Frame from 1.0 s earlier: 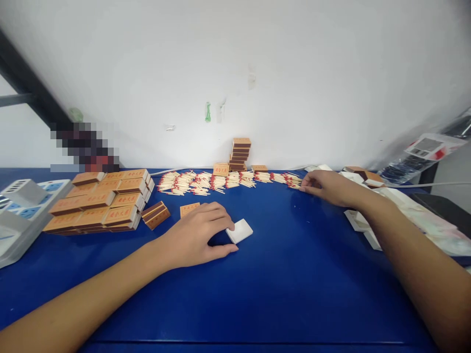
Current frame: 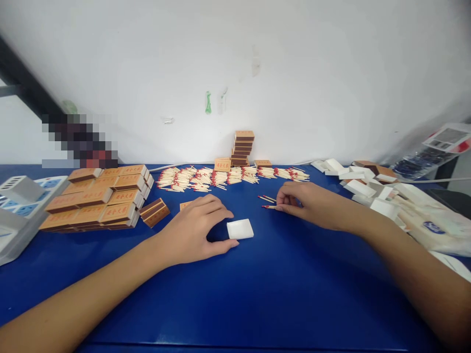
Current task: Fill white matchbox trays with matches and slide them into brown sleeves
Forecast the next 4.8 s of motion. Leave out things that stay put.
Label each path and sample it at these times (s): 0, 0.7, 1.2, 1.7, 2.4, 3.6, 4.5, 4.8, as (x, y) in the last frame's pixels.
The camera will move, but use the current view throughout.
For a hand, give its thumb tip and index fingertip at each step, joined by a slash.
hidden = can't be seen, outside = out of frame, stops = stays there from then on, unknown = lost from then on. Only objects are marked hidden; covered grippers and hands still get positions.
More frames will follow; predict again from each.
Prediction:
right hand: (275, 206)/(280, 209) (272, 208)/(278, 210) (273, 208)/(277, 208) (273, 208)/(277, 209) (273, 206)/(278, 212) (271, 196)/(275, 200) (263, 198)/(266, 201) (261, 200)/(267, 204)

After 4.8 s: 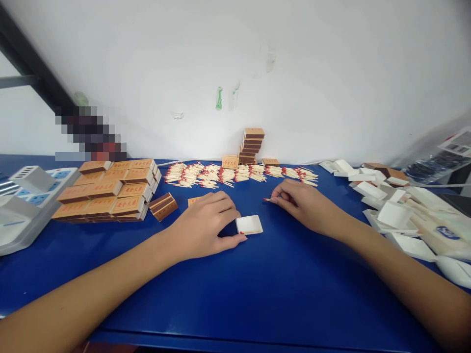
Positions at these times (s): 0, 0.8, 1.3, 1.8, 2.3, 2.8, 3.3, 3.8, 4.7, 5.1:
small bunch of red-tipped matches: (269, 200) (268, 206) (252, 226) hidden hidden hidden hidden hidden hidden hidden
small bunch of red-tipped matches: hidden hidden hidden hidden (304, 185) (306, 183) (301, 183) (253, 220) hidden hidden
right hand: (270, 198)/(275, 202) (274, 202)/(277, 208) (260, 220)/(260, 225) (282, 194)/(287, 196) (310, 183)/(316, 188) (309, 184)/(315, 186) (301, 183)/(311, 187) (261, 216)/(260, 219) (300, 179)/(301, 180) (313, 182)/(312, 185)

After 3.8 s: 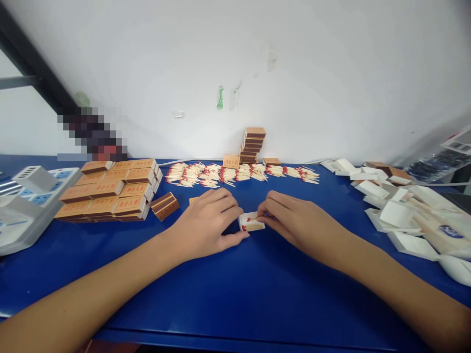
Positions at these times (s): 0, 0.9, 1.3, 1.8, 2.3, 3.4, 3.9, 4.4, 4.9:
small bunch of red-tipped matches: hidden hidden (307, 179) (306, 181) (251, 220) hidden hidden hidden hidden
small bunch of red-tipped matches: hidden hidden hidden hidden hidden (306, 179) (303, 179) (251, 222) hidden
right hand: (262, 216)/(262, 219) (301, 178)/(302, 180) (314, 182)/(313, 185) (312, 182)/(313, 186) (259, 215)/(257, 219) (311, 180)/(312, 183) (304, 179)/(309, 184) (259, 218)/(259, 222) (293, 177)/(293, 178)

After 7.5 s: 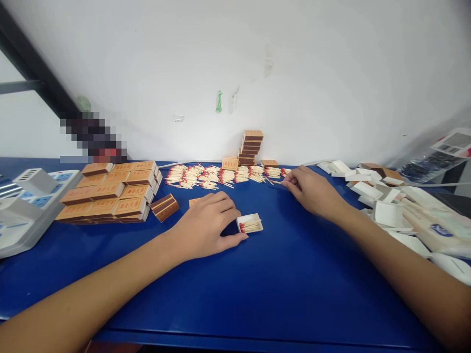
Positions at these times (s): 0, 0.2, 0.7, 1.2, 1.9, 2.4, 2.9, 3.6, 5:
small bunch of red-tipped matches: (277, 182) (270, 187) (249, 221) hidden hidden hidden hidden hidden hidden
small bunch of red-tipped matches: hidden hidden hidden hidden (273, 178) (273, 179) (246, 216) hidden hidden
right hand: (285, 182)/(286, 186) (280, 187)/(281, 190) (256, 215)/(256, 219) (266, 179)/(274, 183) (280, 178)/(279, 181) (280, 178)/(280, 182) (256, 210)/(254, 215) (262, 201)/(264, 204) (266, 190)/(268, 194)

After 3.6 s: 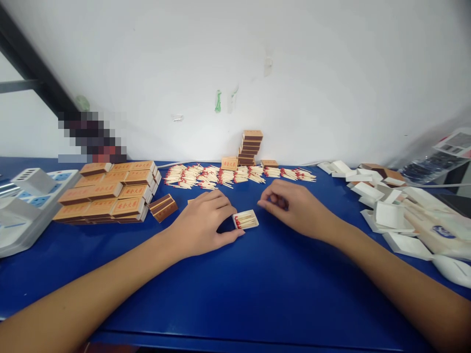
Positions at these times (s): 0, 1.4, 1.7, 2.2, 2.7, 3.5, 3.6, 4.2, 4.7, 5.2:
small bunch of red-tipped matches: hidden (258, 190) (247, 217) hidden hidden hidden hidden hidden hidden hidden
small bunch of red-tipped matches: hidden hidden hidden hidden (258, 191) (259, 196) (258, 194) (258, 196) (246, 218) hidden
right hand: (261, 201)/(263, 205) (266, 191)/(267, 194) (255, 212)/(255, 217) (255, 187)/(261, 188) (265, 191)/(267, 194) (265, 196)/(267, 200) (265, 195)/(267, 198) (265, 193)/(266, 197) (253, 207)/(252, 212) (257, 190)/(258, 193)

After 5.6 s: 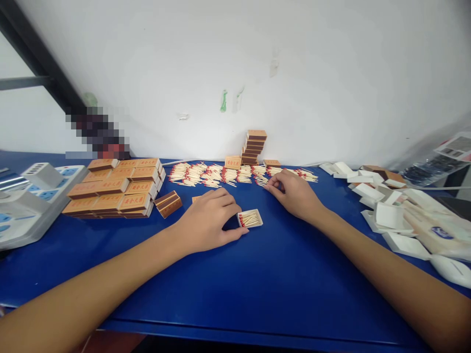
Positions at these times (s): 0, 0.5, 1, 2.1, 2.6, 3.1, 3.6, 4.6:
small bunch of red-tipped matches: (263, 185) (261, 189) (247, 214) hidden hidden hidden hidden hidden
small bunch of red-tipped matches: hidden hidden hidden (265, 190) (265, 193) (255, 206) hidden hidden
right hand: (266, 185)/(270, 189) (267, 187)/(270, 191) (252, 212)/(252, 216) (270, 187)/(273, 192) (267, 191)/(271, 195) (262, 202)/(263, 206) (268, 193)/(268, 195) (276, 182)/(280, 187)

